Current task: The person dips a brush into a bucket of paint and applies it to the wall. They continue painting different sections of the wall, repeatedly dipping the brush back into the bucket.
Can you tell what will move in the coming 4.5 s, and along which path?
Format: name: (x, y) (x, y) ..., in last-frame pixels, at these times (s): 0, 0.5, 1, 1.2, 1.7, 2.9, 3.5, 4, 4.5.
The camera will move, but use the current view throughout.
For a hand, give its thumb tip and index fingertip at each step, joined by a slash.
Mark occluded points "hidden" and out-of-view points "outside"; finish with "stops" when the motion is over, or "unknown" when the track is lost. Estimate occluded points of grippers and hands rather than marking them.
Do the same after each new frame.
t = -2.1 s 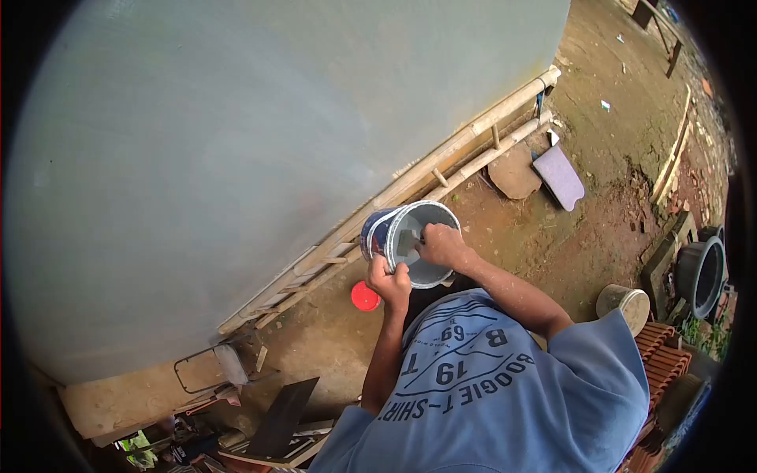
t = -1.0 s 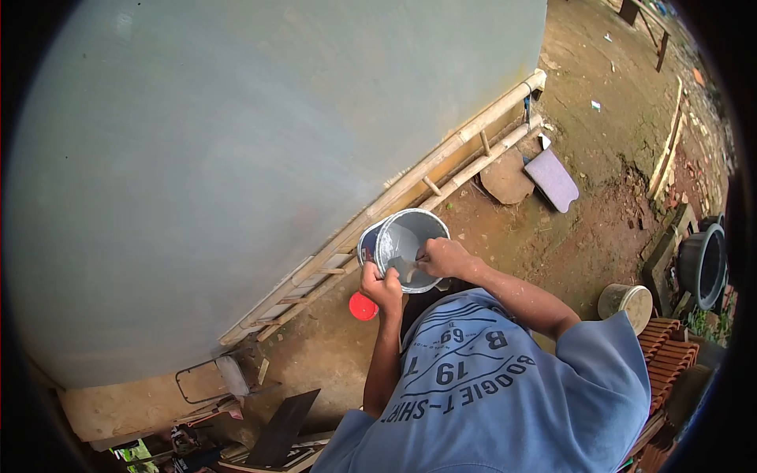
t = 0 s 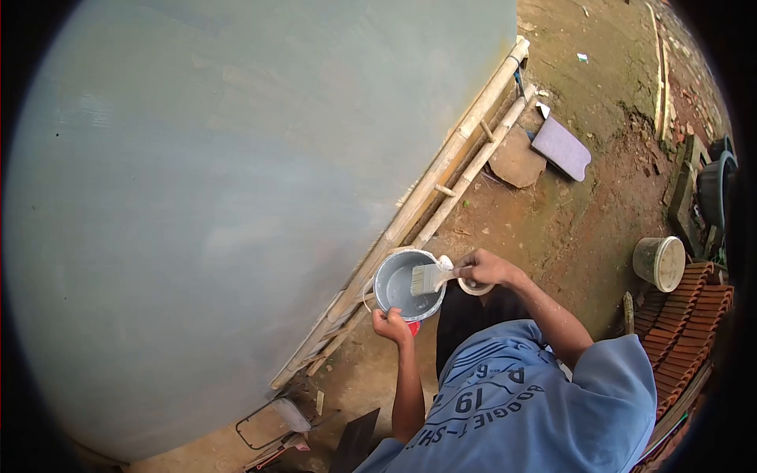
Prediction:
blue paint bucket: (408, 285) (365, 305) (362, 291) (364, 286) (363, 300) (343, 341) (353, 311) (353, 324) (349, 333)
paintbrush with red-tipped handle: (440, 276) (378, 198) (295, 164) (236, 162) hidden (379, 194) (178, 126) (293, 115) (353, 176)
left hand: (394, 309)/(388, 318) (354, 323)/(349, 329) (348, 306)/(344, 309) (350, 301)/(346, 305) (352, 312)/(348, 315) (336, 357)/(333, 361) (347, 329)/(344, 332) (346, 340)/(343, 342) (343, 346)/(340, 347)
right hand: (458, 275)/(459, 278) (388, 203)/(390, 207) (304, 168)/(312, 173) (246, 163)/(256, 170) (41, 157)/(48, 170) (383, 197)/(390, 203) (195, 120)/(203, 140) (311, 130)/(308, 138) (361, 176)/(366, 183)

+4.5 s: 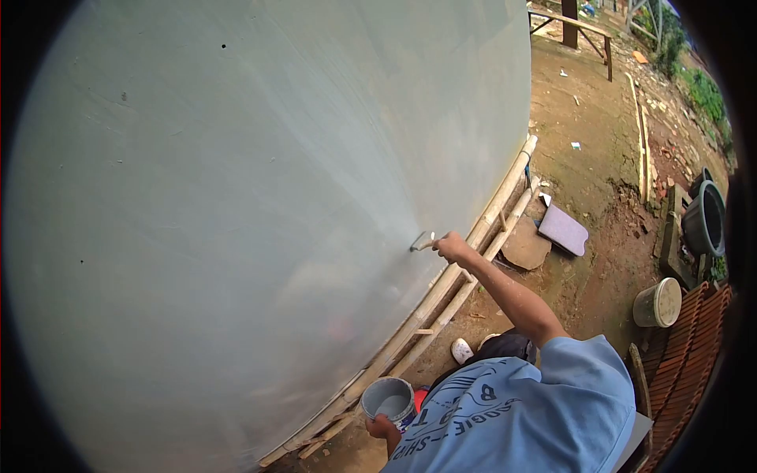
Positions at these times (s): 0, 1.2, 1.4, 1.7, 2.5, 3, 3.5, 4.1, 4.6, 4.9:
blue paint bucket: (388, 403) (388, 384) (392, 381) (398, 379) (404, 370) (403, 364) stops
paintbrush with red-tipped handle: (426, 242) (433, 278) (443, 286) (441, 286) (442, 285) (438, 282) (439, 275) (440, 277) (444, 274) (445, 269)
left hand: (382, 416)/(377, 418) (378, 400)/(371, 401) (381, 399)/(373, 396) (386, 396)/(377, 392) (395, 386)/(386, 382) (395, 380)/(384, 373) stops
right hand: (434, 242)/(435, 250) (441, 280)/(441, 287) (450, 289)/(453, 293) (441, 289)/(443, 291) (444, 291)/(445, 293) (439, 285)/(440, 287) (441, 282)/(441, 285) (450, 285)/(448, 287) (452, 282)/(451, 283) (445, 274)/(446, 277)

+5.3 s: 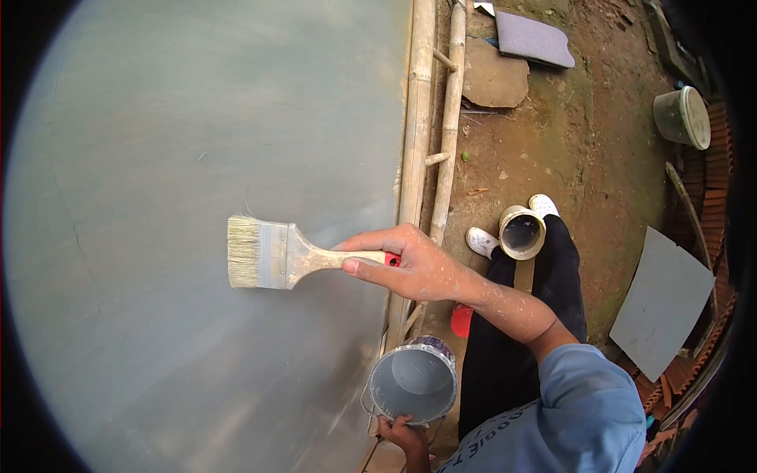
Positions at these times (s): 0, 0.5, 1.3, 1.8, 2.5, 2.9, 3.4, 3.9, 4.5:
blue paint bucket: (414, 381) (419, 381) (419, 382) (419, 381) (403, 410) (395, 435) (386, 435) (389, 432) (390, 430)
paintbrush with red-tipped handle: (305, 255) (417, 199) (342, 206) (417, 192) (121, 312) hidden (397, 240) hidden (210, 358)
left hand: (409, 417)/(394, 411) (411, 416)/(400, 411) (414, 418)/(401, 414) (414, 415)/(400, 410) (400, 440)/(390, 445) (394, 458)/(385, 466) (386, 456)/(380, 466) (385, 450)/(378, 459) (391, 449)/(386, 458)
right hand: (347, 264)/(334, 254) (428, 206)/(430, 205) (368, 208)/(364, 207) (426, 198)/(432, 197) (133, 346)/(200, 327) unknown

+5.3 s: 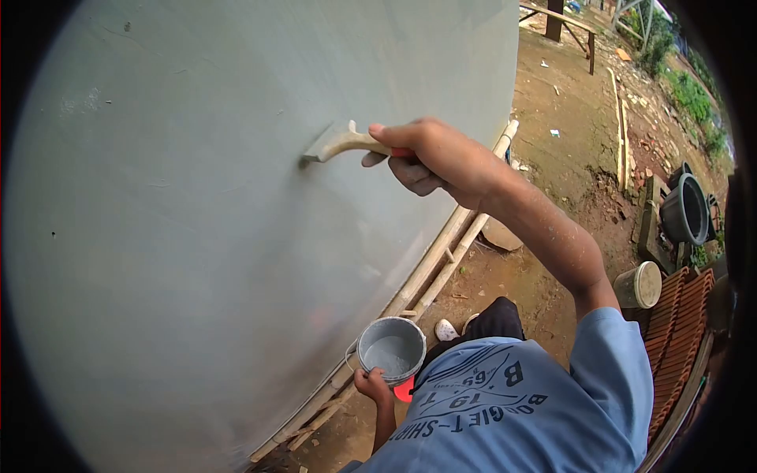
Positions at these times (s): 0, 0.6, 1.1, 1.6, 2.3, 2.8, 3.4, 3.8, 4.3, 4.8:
blue paint bucket: (392, 350) (392, 355) (410, 373) (488, 347) (505, 343) (518, 333) (549, 268) (576, 217) (591, 188) (592, 182)
paintbrush with red-tipped handle: (344, 141) (383, 152) (477, 261) (542, 256) (563, 276) (589, 271) (580, 192) (585, 167) (583, 190) (588, 172)
left hand: (378, 373)/(368, 380) (381, 377)/(373, 385) (402, 393)/(397, 403) (479, 375)/(477, 386) (491, 359)/(486, 365) (504, 345)/(496, 344) (540, 277)/(536, 283) (570, 233)/(570, 241) (587, 202)/(588, 211) (587, 197)/(590, 206)
right hand: (374, 127)/(373, 167) (404, 170)/(404, 187) (484, 269)/(484, 275) (542, 235)/(540, 242) (571, 263)/(567, 272) (597, 263)/(594, 271) (586, 180)/(582, 187) (592, 158)/(585, 161) (585, 186)/(578, 185) (588, 165)/(586, 165)

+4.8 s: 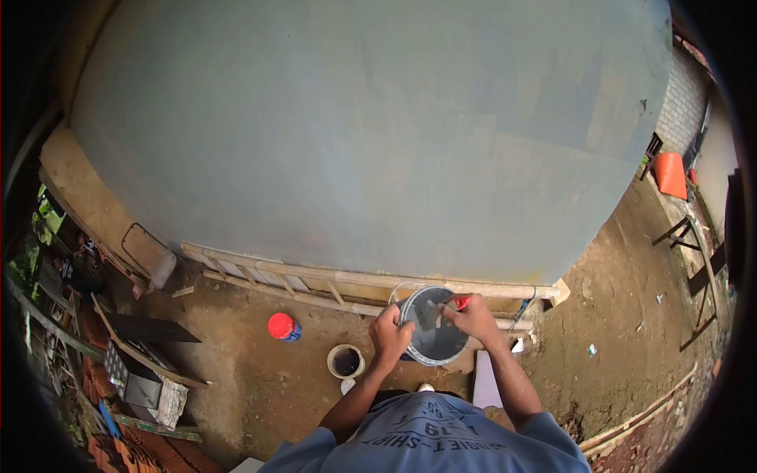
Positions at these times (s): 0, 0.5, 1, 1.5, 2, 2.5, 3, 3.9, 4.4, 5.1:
blue paint bucket: (433, 325) (429, 323) (389, 319) (323, 298) (285, 320) (301, 318) (314, 298) (308, 300) (307, 315) (303, 310)
paintbrush with red-tipped handle: (436, 312) (442, 311) (414, 288) (363, 71) outside (333, 24) outside (410, 136) outside (335, 55)
left hand: (409, 323)/(395, 324) (400, 322)/(388, 326) (360, 322)/(348, 327) (303, 305)/(293, 309) (268, 324)/(262, 323) (279, 320)/(278, 320) (291, 304)/(290, 303) (292, 306)/(282, 306) (287, 320)/(284, 319) (285, 316)/(282, 316)
right hand: (442, 307)/(448, 311) (447, 309)/(451, 308) (429, 268)/(427, 272) (384, 58)/(380, 66) outside (332, 12)/(342, 12) outside (423, 134)/(424, 132) outside (341, 75)/(342, 71)

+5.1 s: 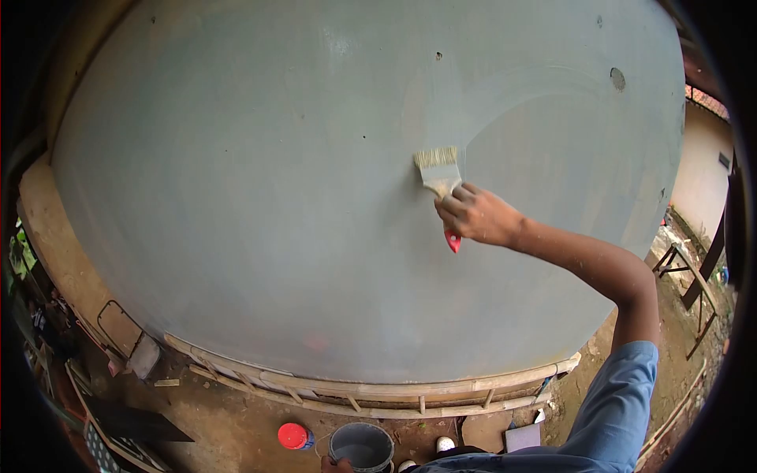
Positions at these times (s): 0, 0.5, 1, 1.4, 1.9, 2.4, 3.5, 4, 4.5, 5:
blue paint bucket: (361, 448) (362, 448) (362, 451) (354, 451) (360, 457) (356, 460) hidden (361, 442) (376, 436) (370, 435)
paintbrush with red-tipped handle: (442, 184) (432, 135) (403, 16) (426, 307) (413, 49) (450, 153) hidden (469, 311) (477, 284) (486, 255)
right hand: (452, 216)/(455, 211) (435, 128)/(443, 116) (410, 52)/(407, 39) (426, 324)/(427, 316) (417, 70)/(413, 58) (458, 194)/(446, 181) unknown

